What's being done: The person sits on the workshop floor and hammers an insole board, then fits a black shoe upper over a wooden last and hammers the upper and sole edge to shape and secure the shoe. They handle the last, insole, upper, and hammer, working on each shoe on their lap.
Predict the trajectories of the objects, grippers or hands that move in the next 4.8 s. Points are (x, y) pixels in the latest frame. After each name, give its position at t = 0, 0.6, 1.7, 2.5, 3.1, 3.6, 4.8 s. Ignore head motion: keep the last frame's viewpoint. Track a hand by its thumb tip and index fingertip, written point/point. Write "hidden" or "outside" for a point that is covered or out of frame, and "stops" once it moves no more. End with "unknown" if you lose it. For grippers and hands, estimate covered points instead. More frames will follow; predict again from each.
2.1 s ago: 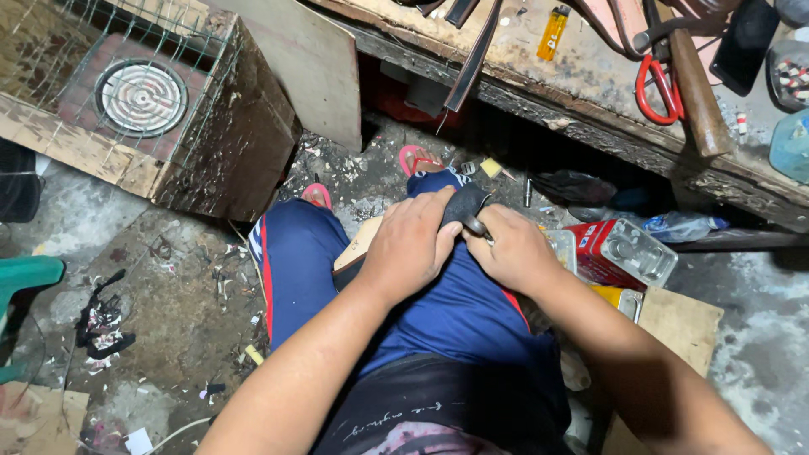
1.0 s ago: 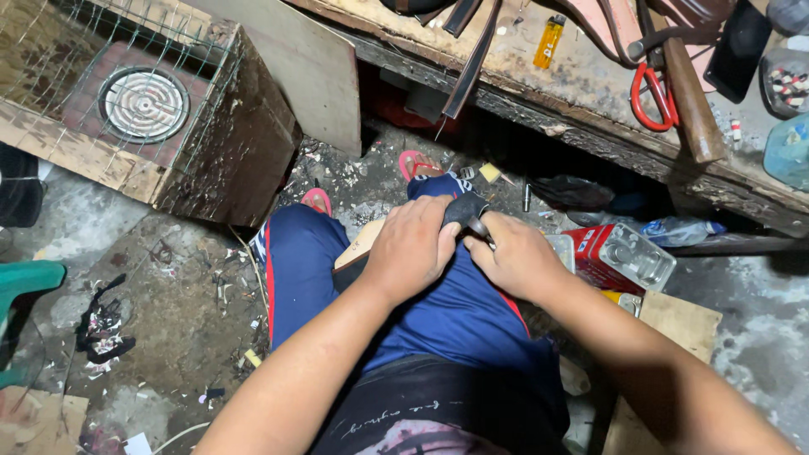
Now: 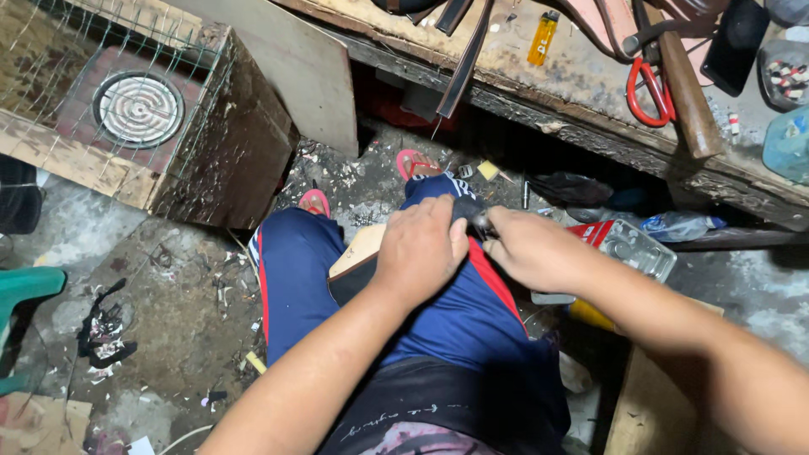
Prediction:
metal lasting pliers: (501, 234) (496, 240) (485, 248) (497, 252) (491, 252) (493, 266) (505, 259)
left hand: (463, 228)/(449, 207) (464, 226)/(451, 206) (462, 225)/(457, 207) (467, 240)/(462, 219) (465, 236)/(459, 216) (469, 246)/(464, 219) (462, 248)/(467, 225)
right hand: (488, 247)/(498, 233) (487, 246)/(494, 232) (473, 253)/(484, 240) (484, 259)/(491, 249) (482, 254)/(488, 247) (498, 270)/(503, 263) (487, 286)/(483, 268)

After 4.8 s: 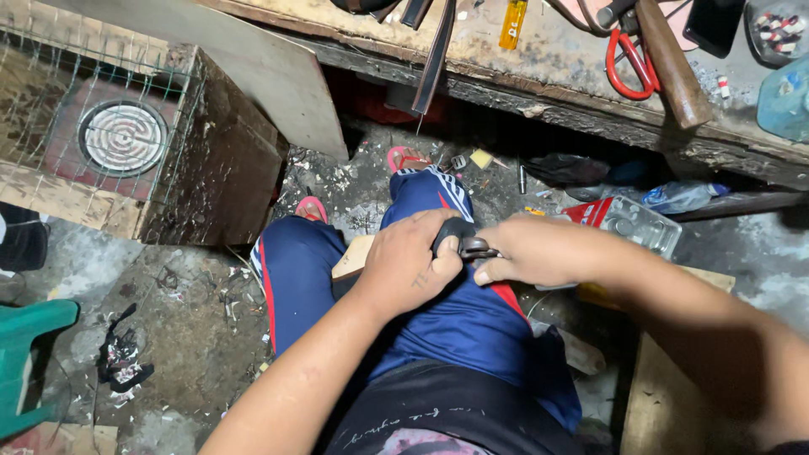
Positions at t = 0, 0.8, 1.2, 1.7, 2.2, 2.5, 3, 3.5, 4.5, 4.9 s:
metal lasting pliers: (498, 250) (483, 261) (491, 251) (482, 261) (498, 250) (491, 249) (492, 262) (468, 270) (482, 337) (482, 337)
wooden-handled hammer: (665, 51) (665, 51) (665, 51) (665, 51) (665, 51) (665, 51) (665, 51) (665, 51) (661, 50) (690, 54)
left hand: (451, 245)/(454, 220) (455, 245)/(454, 220) (450, 243)/(445, 217) (448, 243)/(450, 213) (449, 246)/(450, 213) (447, 248)/(451, 212) (448, 249)/(451, 216) (445, 233)/(447, 218) (430, 235)/(436, 221) (431, 236)/(436, 221)
right hand: (481, 280)/(477, 261) (486, 262)/(490, 260) (474, 264)/(488, 247) (482, 270)/(492, 260) (478, 276)/(481, 256) (480, 267)/(499, 251) (463, 290)/(465, 274) (435, 282)/(449, 289) (645, 97)/(687, 74) (654, 116)/(685, 94)

